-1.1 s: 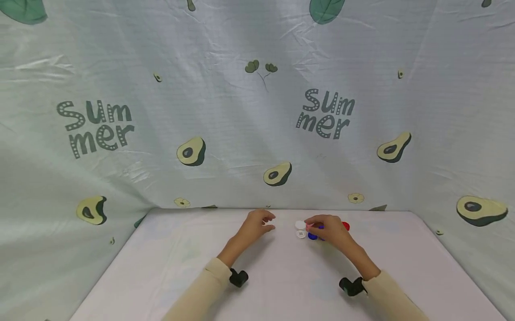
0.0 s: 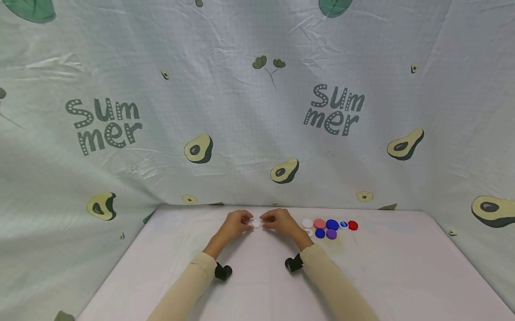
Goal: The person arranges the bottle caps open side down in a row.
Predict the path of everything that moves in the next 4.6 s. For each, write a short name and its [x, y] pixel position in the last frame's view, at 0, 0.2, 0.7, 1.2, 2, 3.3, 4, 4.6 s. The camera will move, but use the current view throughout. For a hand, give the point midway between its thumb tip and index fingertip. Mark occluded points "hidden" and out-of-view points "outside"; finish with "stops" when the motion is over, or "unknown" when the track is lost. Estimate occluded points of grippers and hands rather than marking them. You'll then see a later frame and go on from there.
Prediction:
white bottle cap with printed top: [256, 223] [257, 222] [256, 223] [257, 222] [262, 225] [269, 222] stops
left hand: [250, 224] [251, 224] [251, 225] [251, 224] [258, 226] [264, 222] stops
right hand: [259, 223] [257, 223] [256, 224] [256, 223] [261, 226] [267, 224] stops

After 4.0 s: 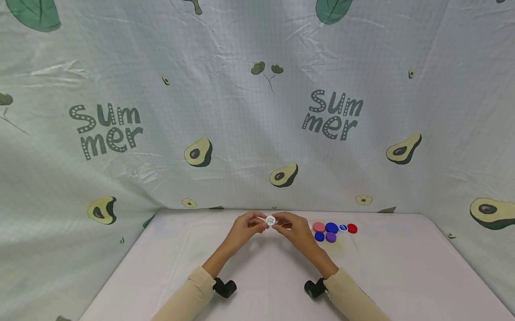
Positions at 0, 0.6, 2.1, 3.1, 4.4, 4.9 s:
white bottle cap with printed top: [270, 220] [270, 221] [296, 224] [318, 230] [343, 229] [344, 226]
left hand: [263, 221] [264, 223] [291, 225] [313, 230] [338, 230] [339, 228]
right hand: [269, 222] [268, 224] [294, 227] [316, 233] [343, 233] [343, 229]

